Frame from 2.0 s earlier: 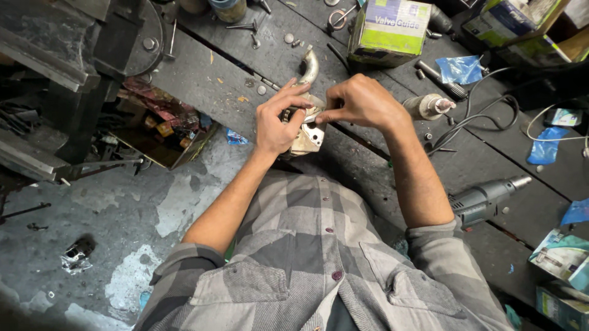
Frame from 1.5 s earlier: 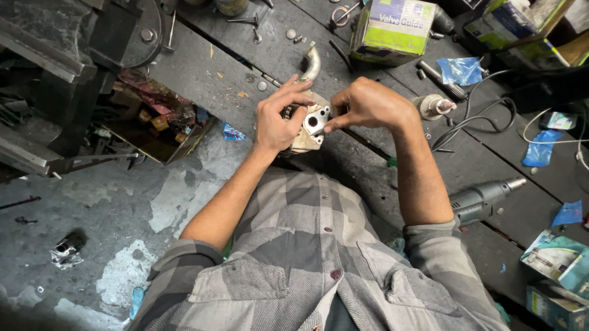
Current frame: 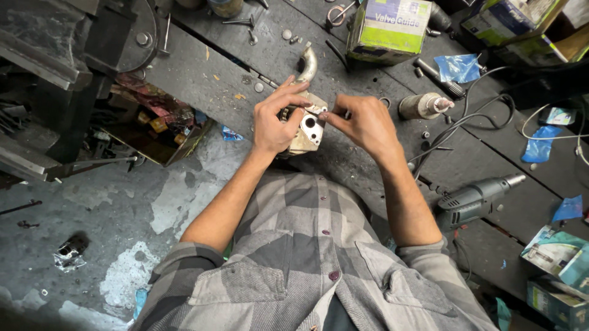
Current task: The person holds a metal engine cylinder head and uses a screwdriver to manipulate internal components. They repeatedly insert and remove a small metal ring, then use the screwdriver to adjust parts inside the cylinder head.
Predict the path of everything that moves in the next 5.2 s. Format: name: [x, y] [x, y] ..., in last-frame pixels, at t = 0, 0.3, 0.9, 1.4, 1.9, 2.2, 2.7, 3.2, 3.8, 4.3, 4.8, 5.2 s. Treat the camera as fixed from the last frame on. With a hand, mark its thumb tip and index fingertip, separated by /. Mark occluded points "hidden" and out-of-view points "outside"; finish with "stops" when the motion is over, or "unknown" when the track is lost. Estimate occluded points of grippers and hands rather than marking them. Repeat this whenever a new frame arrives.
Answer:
yellow-handled blade tool: [318, 115] [319, 125] hidden hidden hidden hidden hidden [322, 120] [324, 112] [327, 111] [327, 128] [331, 118]
right hand: [321, 118]/[338, 114] [317, 126]/[336, 128] [311, 128]/[328, 133] [319, 123]/[335, 131] [320, 121]/[333, 129] [315, 123]/[330, 127] [316, 117]/[331, 120] [320, 121]/[343, 125] [325, 113]/[348, 117] [331, 112]/[352, 113] [330, 132]/[346, 129] [336, 119]/[354, 121]

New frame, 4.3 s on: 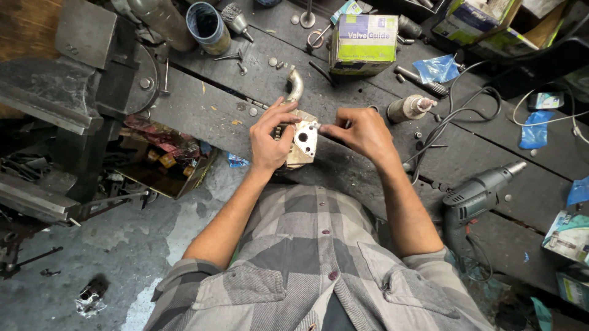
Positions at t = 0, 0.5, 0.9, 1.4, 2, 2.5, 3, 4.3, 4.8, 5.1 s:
metal engine cylinder head with curved pipe: [296, 140] [296, 140] [296, 140] [297, 140] [276, 130] [254, 128] [246, 116] [308, 108] [312, 135] [317, 140]
yellow-handled blade tool: [320, 128] [323, 144] [325, 134] [315, 157] [325, 167] [324, 173] [321, 171] [347, 146] [328, 154] [330, 162]
right hand: [324, 129]/[345, 127] [325, 147]/[340, 143] [329, 134]/[348, 134] [316, 158]/[337, 155] [319, 167]/[333, 169] [320, 173]/[333, 175] [313, 171]/[328, 173] [346, 153]/[343, 140] [324, 160]/[323, 152] [327, 167]/[325, 158]

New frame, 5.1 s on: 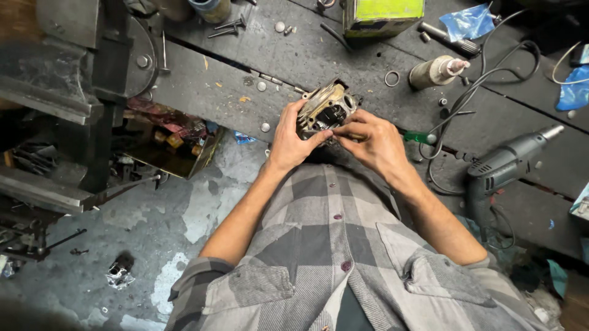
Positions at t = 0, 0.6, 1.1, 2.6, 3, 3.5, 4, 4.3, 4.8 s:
yellow-handled blade tool: [342, 134] [337, 133] [337, 141] [339, 144] [344, 136] [343, 150] [342, 149] [344, 140] [375, 136]
left hand: [330, 133]/[306, 98] [333, 131]/[305, 104] [331, 140]/[311, 106] [333, 140]/[312, 112] [339, 127]/[309, 110] [331, 145]/[312, 110] [331, 144]/[311, 116] [336, 133]/[310, 112] [331, 149]/[305, 86]
right hand: [339, 140]/[337, 130] [337, 141]/[339, 130] [334, 144]/[336, 137] [337, 146]/[340, 141] [340, 142]/[342, 134] [335, 151]/[340, 145] [336, 149]/[338, 142] [341, 142]/[344, 137] [362, 130]/[371, 115]

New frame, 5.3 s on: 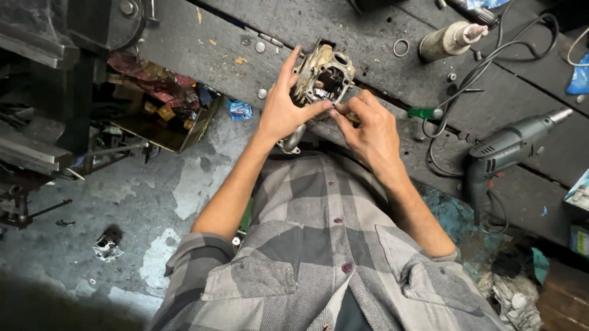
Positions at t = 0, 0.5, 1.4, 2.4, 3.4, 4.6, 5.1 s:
yellow-handled blade tool: [346, 115] [350, 108] [347, 110] [350, 108] [349, 113] [384, 91] [385, 43]
left hand: [329, 108]/[295, 47] [337, 105]/[308, 56] [335, 109]/[310, 55] [341, 101]/[314, 56] [338, 105]/[314, 53] [336, 107]/[297, 55] [325, 110]/[286, 59]
right hand: [333, 113]/[345, 112] [342, 109]/[350, 105] [340, 114]/[349, 112] [342, 109]/[353, 110] [338, 112]/[351, 116] [368, 88]/[381, 73] [380, 80]/[391, 52]

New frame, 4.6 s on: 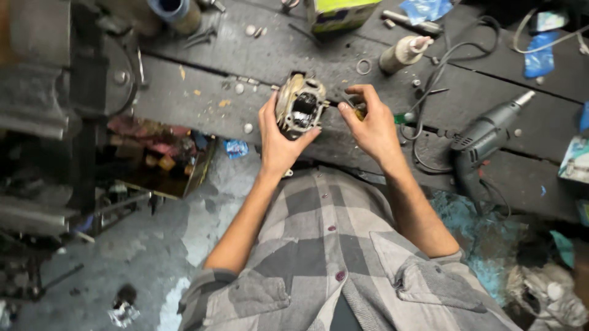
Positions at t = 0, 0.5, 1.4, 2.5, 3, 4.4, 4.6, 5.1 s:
yellow-handled blade tool: [355, 109] [345, 71] stops
steel engine valve: hidden outside outside [357, 118] [326, 110] [344, 107] [352, 73] [353, 104]
left hand: [317, 131]/[273, 92] [309, 136]/[264, 98] [320, 124]/[268, 89] [321, 118]/[318, 93] [320, 132]/[278, 92] [320, 137]/[288, 91] stops
right hand: [343, 109]/[352, 94] [352, 100]/[354, 75] [424, 91]/[429, 82] [359, 105]/[345, 101] [330, 119]/[320, 121] [349, 110]/[350, 113] [362, 97]/[361, 100] [359, 104]/[355, 110]

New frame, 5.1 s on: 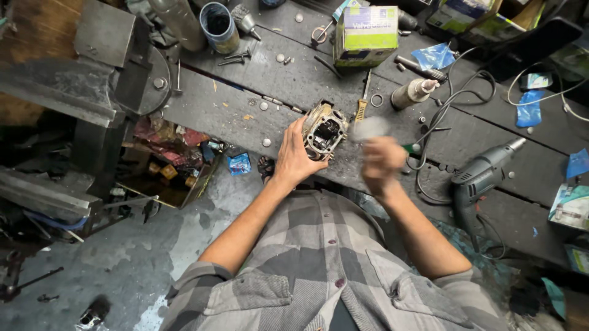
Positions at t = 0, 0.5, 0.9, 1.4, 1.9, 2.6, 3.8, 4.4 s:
yellow-handled blade tool: [364, 100] [364, 100] [364, 100] [365, 98] [365, 123] [338, 158] [344, 148] [350, 149]
steel engine valve: [370, 130] [332, 137] [324, 147] [265, 110] [255, 59] stops
left hand: [327, 160]/[302, 115] [328, 159]/[302, 115] [331, 156]/[302, 113] [265, 90]/[270, 88] [286, 97]/[284, 83] [327, 159]/[298, 123] [339, 143]/[317, 113] [343, 145]/[321, 115]
right hand: [370, 134]/[366, 139] [343, 150]/[349, 155] [334, 148]/[337, 151] [353, 109]/[353, 100] [360, 123]/[354, 112] [332, 165]/[331, 156] [336, 149]/[338, 143] [342, 151]/[346, 147]

